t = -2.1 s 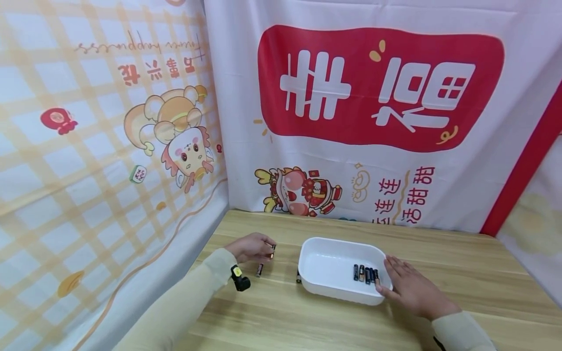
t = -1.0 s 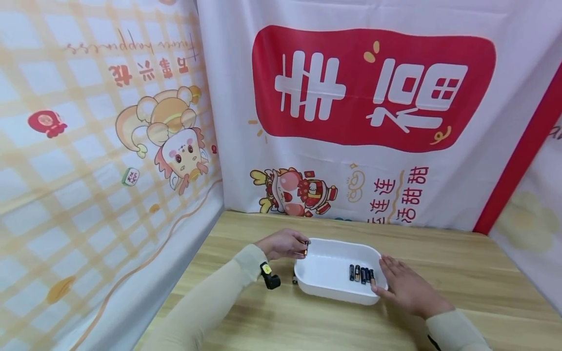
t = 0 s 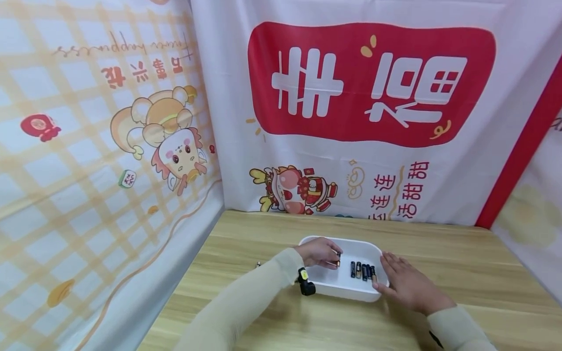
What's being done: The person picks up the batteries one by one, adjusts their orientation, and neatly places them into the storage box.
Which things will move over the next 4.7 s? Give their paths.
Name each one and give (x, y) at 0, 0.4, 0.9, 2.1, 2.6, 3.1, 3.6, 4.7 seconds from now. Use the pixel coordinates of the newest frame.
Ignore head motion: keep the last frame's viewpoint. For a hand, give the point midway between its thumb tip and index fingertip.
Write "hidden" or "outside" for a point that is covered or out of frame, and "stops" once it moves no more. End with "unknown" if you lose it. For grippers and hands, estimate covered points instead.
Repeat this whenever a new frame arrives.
black and copper battery: (339, 259) (344, 264) (344, 265) (347, 270) stops
left hand: (336, 256) (342, 261) (341, 265) (340, 267) (341, 268) (319, 249) (268, 249) (258, 268)

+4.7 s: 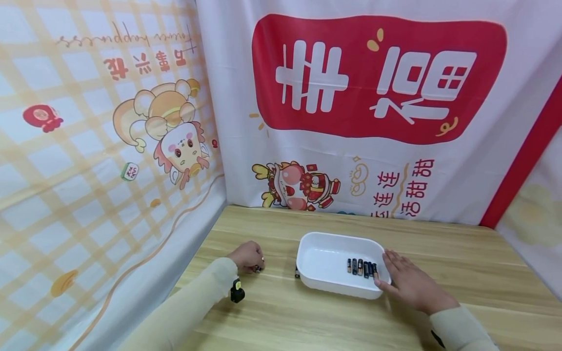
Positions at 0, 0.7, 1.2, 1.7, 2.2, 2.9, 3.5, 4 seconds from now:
red and dark battery: (258, 265) (265, 259) (274, 249) (278, 243) (288, 240) (301, 239) (312, 239) (327, 243)
left hand: (259, 264) (265, 255) (271, 244) (276, 238) (287, 235) (299, 235) (311, 236) (326, 240)

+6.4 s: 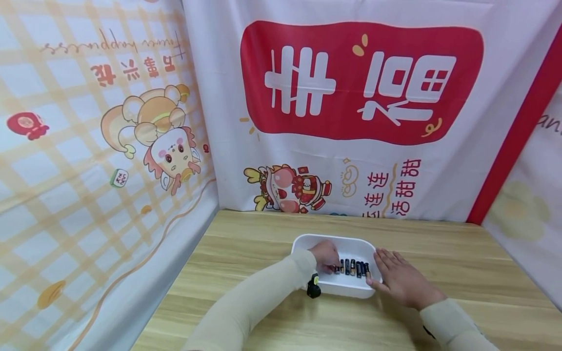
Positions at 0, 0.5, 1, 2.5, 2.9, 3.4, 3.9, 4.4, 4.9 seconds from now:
black battery with silver end: (290, 275) (290, 275) (290, 275) (290, 275) (290, 275) (289, 275) (283, 274) (284, 266) (283, 259)
left hand: (335, 264) (334, 265) (331, 259) (288, 247) (284, 258) (286, 266) (282, 268) (284, 260) (283, 252)

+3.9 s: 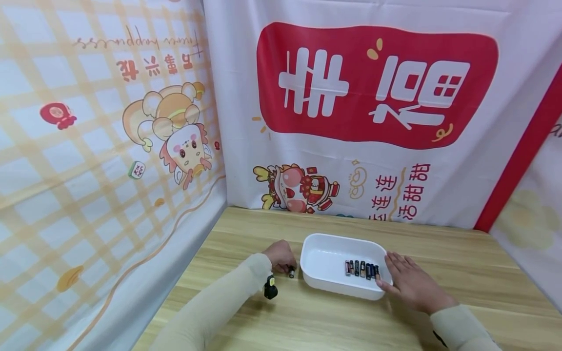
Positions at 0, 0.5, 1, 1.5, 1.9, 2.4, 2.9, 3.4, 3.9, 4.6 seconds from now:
black battery with silver end: (292, 271) (292, 263) (291, 256) (290, 242) (296, 239) (310, 240) (327, 247) (338, 257) (338, 260) (339, 266)
left hand: (290, 265) (292, 258) (290, 250) (288, 236) (294, 232) (307, 233) (325, 239) (338, 251) (336, 256) (336, 260)

